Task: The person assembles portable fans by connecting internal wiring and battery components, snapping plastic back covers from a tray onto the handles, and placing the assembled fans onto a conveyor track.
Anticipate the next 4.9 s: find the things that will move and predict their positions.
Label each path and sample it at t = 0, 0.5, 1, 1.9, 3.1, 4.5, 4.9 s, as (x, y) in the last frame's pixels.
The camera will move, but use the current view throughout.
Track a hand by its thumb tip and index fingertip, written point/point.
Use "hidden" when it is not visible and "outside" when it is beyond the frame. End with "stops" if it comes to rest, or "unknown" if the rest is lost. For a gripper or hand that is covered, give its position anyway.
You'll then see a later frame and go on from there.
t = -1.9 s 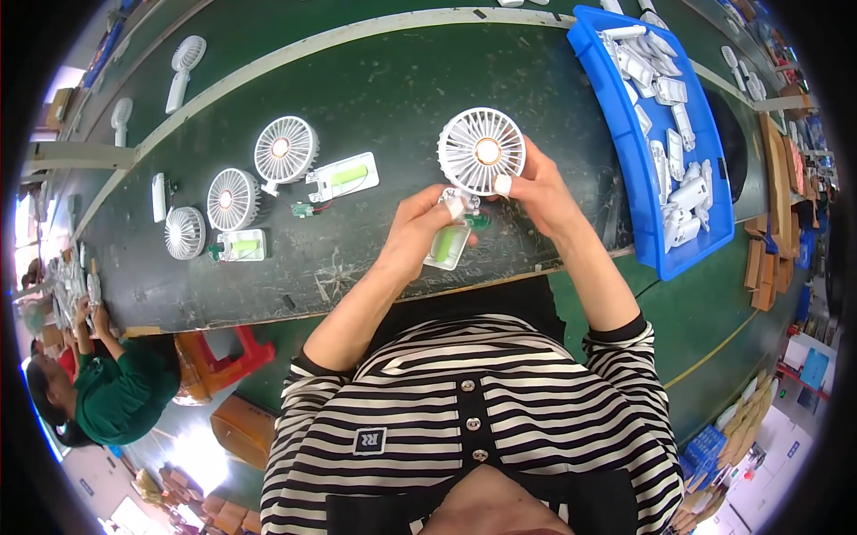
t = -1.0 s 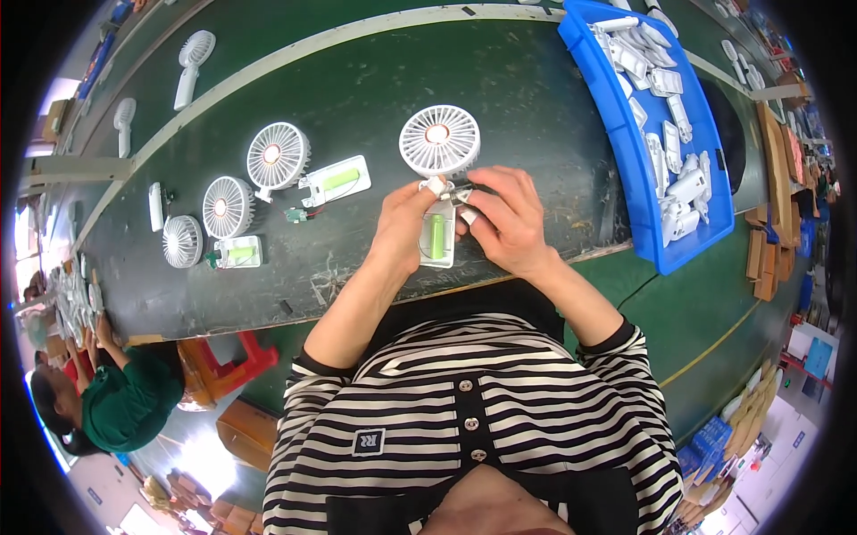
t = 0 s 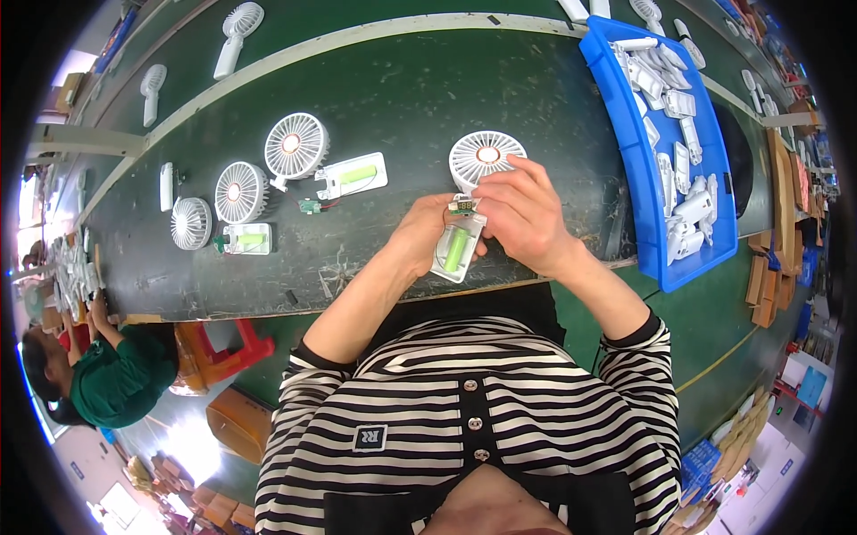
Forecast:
white portable fan with battery handle: (475, 183) (458, 165) (461, 173) (463, 177) stops
left hand: (462, 201)/(480, 209) (450, 176)/(466, 178) (454, 183)/(469, 189) (446, 179)/(466, 183) (464, 207)/(472, 203) (444, 197)/(463, 200) (454, 204)/(466, 203)
right hand: (489, 219)/(488, 206) (488, 220)/(487, 214) (495, 211)/(489, 204) (496, 202)/(489, 192) (485, 220)/(479, 208) (495, 210)/(484, 202) (494, 209)/(485, 202)

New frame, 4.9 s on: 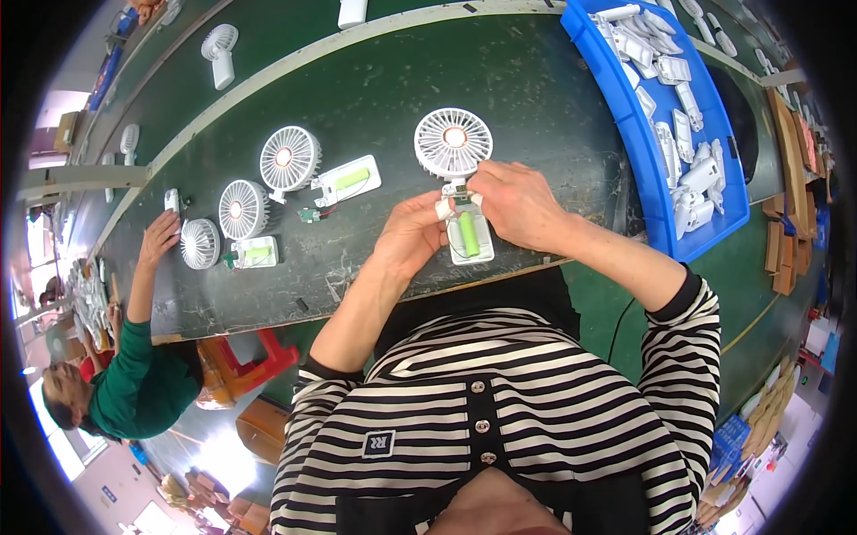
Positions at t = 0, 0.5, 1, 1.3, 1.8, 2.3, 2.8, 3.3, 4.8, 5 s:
white portable fan with battery handle: (457, 171) (451, 176) (437, 167) (417, 156) (421, 155) (425, 159) (432, 164) (427, 170) (447, 179) (448, 179)
left hand: (449, 197)/(461, 195) (450, 202)/(460, 198) (451, 186)/(460, 185) (435, 170)/(444, 161) (439, 172)/(448, 163) (440, 175)/(450, 166) (448, 188)/(452, 179) (437, 184)/(447, 181) (451, 192)/(464, 195) (438, 182)/(464, 192)
right hand: (490, 198)/(479, 192) (485, 204)/(474, 199) (478, 197)/(469, 183) (466, 223)/(466, 209) (483, 201)/(487, 172) (477, 249)/(448, 213) (468, 238)/(450, 220) (667, 133)/(665, 124) (516, 256)/(517, 211) (500, 251)/(503, 207)

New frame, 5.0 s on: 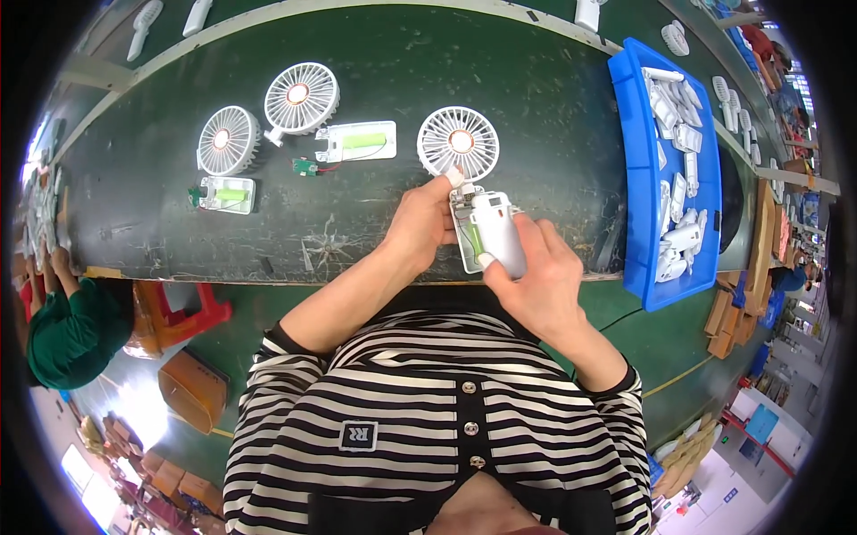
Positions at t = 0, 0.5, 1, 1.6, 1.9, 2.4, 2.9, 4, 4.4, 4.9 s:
white portable fan with battery handle: (465, 171) (465, 170) (466, 169) (467, 168) (473, 162) (483, 163) (480, 160) (498, 83) outside outside
white plastic back cover: (497, 234) (477, 222) (477, 224) (477, 226) (479, 223) (482, 223) (484, 220) (500, 140) outside outside
left hand: (455, 171)/(475, 189) (454, 168)/(475, 184) (471, 177)/(480, 189) (473, 184)/(482, 186) (475, 181)/(484, 179) (478, 186)/(489, 179) (482, 191)/(488, 176) (459, 180)/(460, 164) (453, 210)/(459, 194) (436, 202)/(429, 160)
right hand: (503, 258)/(520, 217) (478, 249)/(496, 209) (477, 249)/(494, 212) (471, 269)/(501, 219) (475, 228)/(480, 216) (466, 227)/(471, 208) (468, 221)/(472, 206) (492, 153)/(487, 133) (441, 14)/outside (318, 118)/(334, 52)

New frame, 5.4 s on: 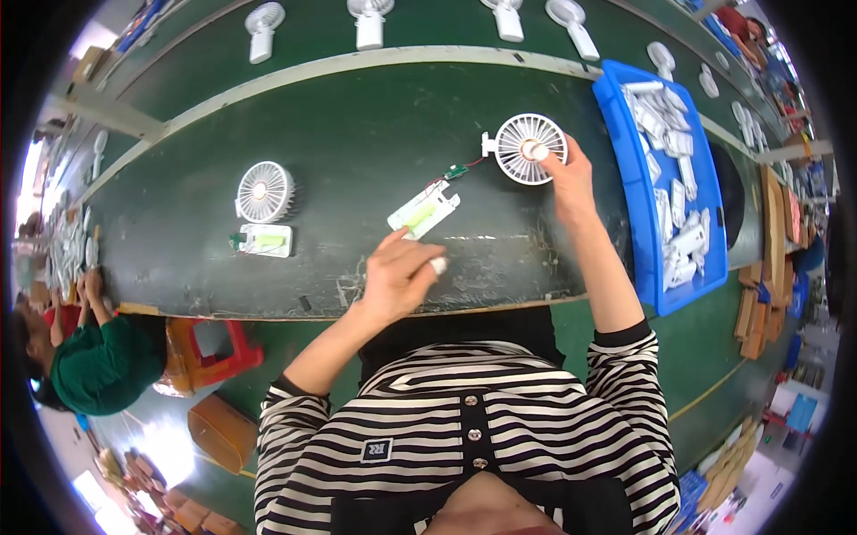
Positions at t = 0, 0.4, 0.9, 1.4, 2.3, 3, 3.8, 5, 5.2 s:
white portable fan with battery handle: (509, 158) (537, 162) (505, 199) (487, 200) (448, 190) (458, 193) (463, 198) (457, 200) (457, 201)
left hand: (437, 265)/(438, 243) (435, 227)/(437, 189) (450, 201)/(477, 210) (475, 242)/(484, 221) (450, 197)/(458, 208) (450, 204)/(461, 209) (449, 206)/(465, 211) (449, 209)/(465, 221) (448, 207)/(466, 221)
right hand: (533, 149)/(543, 128) (577, 147)/(573, 128) (548, 172)/(533, 149) (506, 151)/(497, 143) (484, 236)/(480, 221) (484, 248)/(481, 243) (495, 228)/(491, 220) (490, 229)/(480, 217) (487, 230)/(480, 221)

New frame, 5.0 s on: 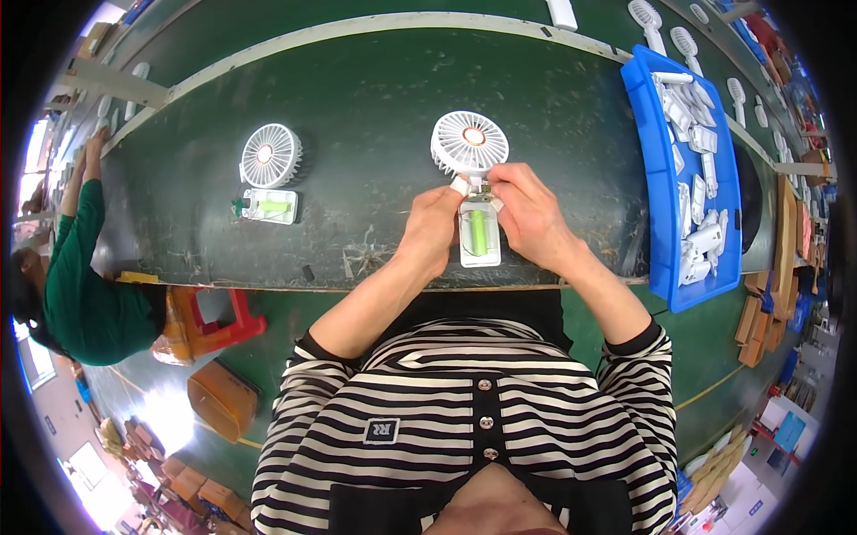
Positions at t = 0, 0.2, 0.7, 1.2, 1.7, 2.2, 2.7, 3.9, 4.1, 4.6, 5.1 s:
white portable fan with battery handle: (473, 171) (472, 172) (470, 174) (472, 178) (475, 184) (479, 182) (478, 185) (468, 184) (458, 167) (454, 168) (472, 184)
left hand: (463, 180)/(479, 193) (462, 178)/(480, 193) (454, 189)/(470, 194) (474, 204)/(481, 203) (475, 209)/(483, 211) (451, 198)/(479, 208) (470, 212)/(483, 211) (472, 204)/(478, 204) (466, 191)/(471, 187) (463, 192)/(468, 186) (471, 212)/(474, 207)
right hand: (505, 204)/(495, 191) (502, 205)/(495, 195) (495, 217)/(492, 204) (491, 219)/(488, 207) (497, 223)/(498, 217) (507, 219)/(503, 215) (505, 219)/(501, 215) (498, 218)/(491, 209) (511, 214)/(503, 184) (505, 226)/(494, 189) (505, 264)/(490, 251)

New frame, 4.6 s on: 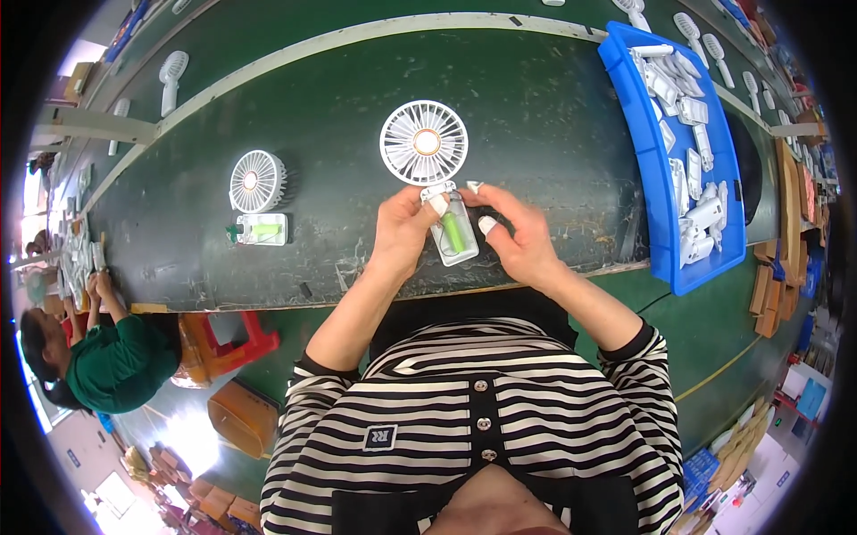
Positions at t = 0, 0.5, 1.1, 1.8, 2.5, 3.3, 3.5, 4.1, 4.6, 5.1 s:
white portable fan with battery handle: (434, 173) (454, 187) (450, 183) (442, 190) (459, 188) (462, 184) stops
white plastic back cover: hidden hidden hidden (699, 187) (579, 207) (477, 229) (476, 229) (477, 232) (482, 230) (485, 231)
left hand: (445, 196)/(450, 189) (456, 215)/(459, 209) (457, 203)/(466, 203) (445, 206)/(457, 206) (464, 208)/(476, 207) (448, 181)/(475, 193) (448, 180)/(476, 191) (473, 197)/(482, 200) (468, 191)/(484, 186) (471, 197)/(485, 186)
right hand: (491, 226)/(474, 190) (496, 263)/(478, 253) (629, 195)/(629, 161) (689, 198)/(698, 203) (575, 237)/(599, 191) (477, 253)/(493, 208) (474, 250)/(492, 206) (472, 255)/(490, 209) (477, 238)/(481, 223) (472, 241)/(475, 226)

